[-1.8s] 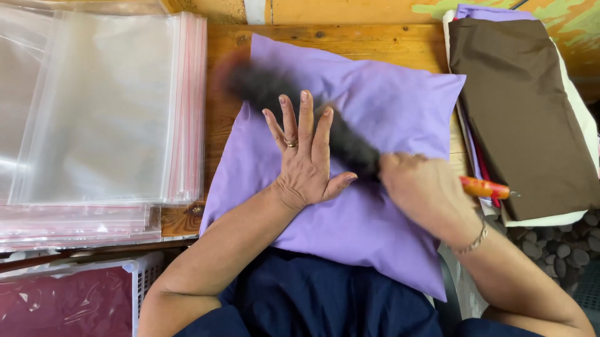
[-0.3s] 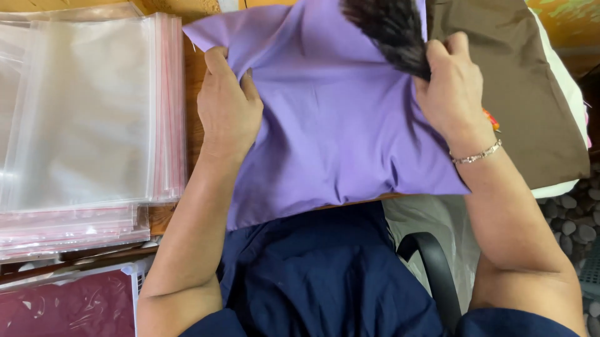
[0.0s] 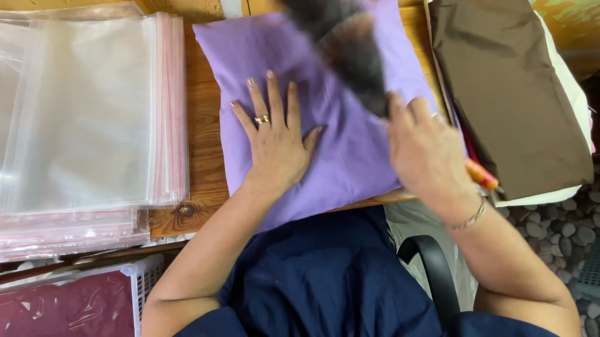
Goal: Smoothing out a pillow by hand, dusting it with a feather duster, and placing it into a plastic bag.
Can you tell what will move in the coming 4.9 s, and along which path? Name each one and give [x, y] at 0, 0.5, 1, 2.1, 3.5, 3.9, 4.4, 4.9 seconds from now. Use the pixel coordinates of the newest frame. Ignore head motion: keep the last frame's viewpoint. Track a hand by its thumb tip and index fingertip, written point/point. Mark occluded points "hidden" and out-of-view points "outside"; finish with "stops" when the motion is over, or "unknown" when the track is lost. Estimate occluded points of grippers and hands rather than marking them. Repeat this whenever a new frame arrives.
purple pillow: [323, 105] [322, 111] [316, 113] [316, 110] [324, 106] [318, 112] [310, 103] [308, 123]
feather duster with orange handle: [366, 75] [431, 104] [412, 125] [418, 121] [369, 110] [396, 71] [457, 77] [440, 89]
left hand: [316, 129]/[288, 94] [317, 128]/[284, 82] [320, 140]/[290, 85] [335, 154]/[302, 93] [328, 159]/[313, 105] [330, 160]/[321, 110] [258, 141]/[268, 127] [323, 182]/[344, 161]
right hand: [391, 128]/[392, 98] [445, 154]/[442, 125] [431, 180]/[429, 150] [443, 172]/[441, 143] [424, 160]/[400, 128] [413, 121]/[408, 96] [477, 118]/[474, 95] [470, 119]/[461, 100]

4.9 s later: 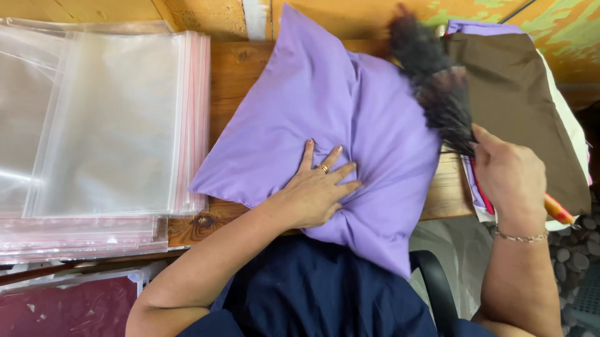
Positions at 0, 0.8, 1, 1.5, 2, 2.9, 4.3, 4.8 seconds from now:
purple pillow: [326, 142] [310, 137] [308, 136] [311, 140] [311, 139] [339, 170] [328, 127] [329, 117]
feather duster with orange handle: [452, 117] [443, 128] [338, 175] [399, 128] [444, 106] [431, 133] [413, 73] [443, 124]
left hand: [338, 199]/[359, 180] [328, 118]/[321, 101] [361, 176]/[353, 140] [366, 194]/[343, 148] [336, 174]/[317, 135] [337, 160]/[321, 119] [288, 105]/[273, 56] [344, 156]/[331, 114]
right hand: [479, 147]/[471, 129] [467, 168]/[463, 144] [404, 204]/[383, 182] [438, 174]/[424, 144] [471, 148]/[464, 124] [455, 156]/[445, 143] [414, 114]/[435, 106] [458, 159]/[458, 154]

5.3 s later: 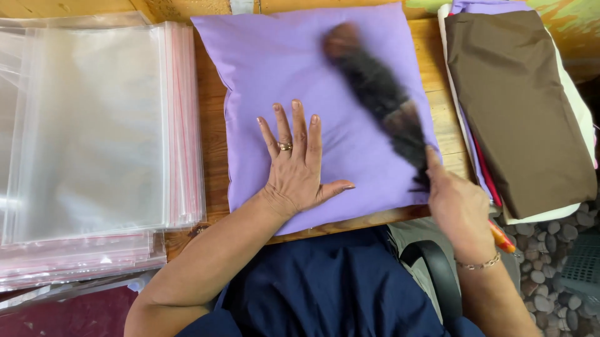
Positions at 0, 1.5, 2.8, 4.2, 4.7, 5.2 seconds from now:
purple pillow: [323, 117] [324, 122] [362, 108] [329, 121] stops
feather duster with orange handle: [410, 139] [454, 118] [468, 145] [347, 175] [352, 169] [450, 144]
left hand: [355, 186]/[313, 119] [349, 172]/[327, 130] [324, 51]/[332, 33] [341, 182]/[326, 134] [333, 181]/[318, 143] [344, 188]/[293, 138]
right hand: [434, 179]/[427, 150] [419, 151]/[438, 169] [435, 158]/[439, 135] [397, 195]/[380, 174] [411, 199]/[396, 179] [463, 190]/[458, 172]

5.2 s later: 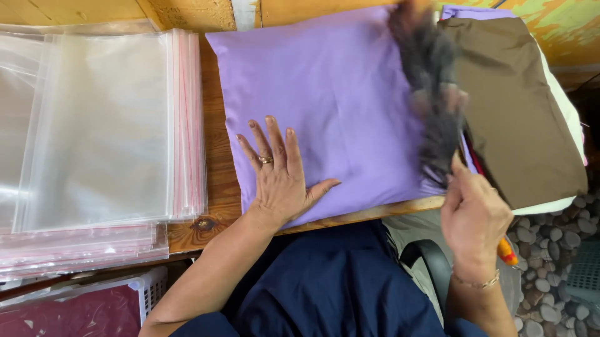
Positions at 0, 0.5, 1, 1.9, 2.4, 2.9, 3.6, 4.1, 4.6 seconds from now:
purple pillow: [330, 114] [327, 115] [322, 113] [345, 128] [328, 131] stops
feather duster with orange handle: [441, 136] [446, 122] [436, 118] [446, 110] [409, 148] stops
clear plastic zip bag: [101, 131] [101, 131] [101, 131] [101, 131] [101, 131] [101, 131] [117, 134] [115, 131] [104, 134]
left hand: [341, 179]/[292, 129] [342, 187]/[309, 127] [339, 188]/[318, 132] [338, 185]/[319, 134] [234, 138]/[217, 121] [159, 140]/[115, 132] [161, 147]/[128, 137] [146, 148]/[147, 144] [119, 132]/[124, 135]
right hand: [455, 180]/[450, 163] [455, 153]/[452, 138] [455, 157]/[451, 142] [438, 153]/[458, 171] [368, 183]/[373, 148] [278, 179]/[263, 149] [201, 158]/[182, 134] [190, 159]/[193, 146] [184, 150]/[160, 121]

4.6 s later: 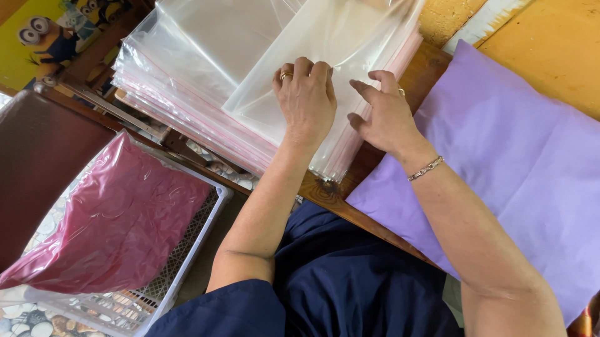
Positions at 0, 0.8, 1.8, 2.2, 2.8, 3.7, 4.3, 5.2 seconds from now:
clear plastic zip bag: [323, 70] [328, 71] [466, 93] [470, 111] [476, 136] [474, 134] [468, 140] [488, 139]
left hand: [324, 74]/[324, 78] [395, 131]/[378, 134] [368, 126]/[360, 91] [377, 88]/[321, 44] [448, 157]/[456, 126] [481, 165]/[462, 174] [477, 179]/[456, 186] [484, 168]/[461, 176]
right hand: [352, 118]/[351, 84] [377, 70]/[378, 73] [589, 84]/[589, 77] unknown

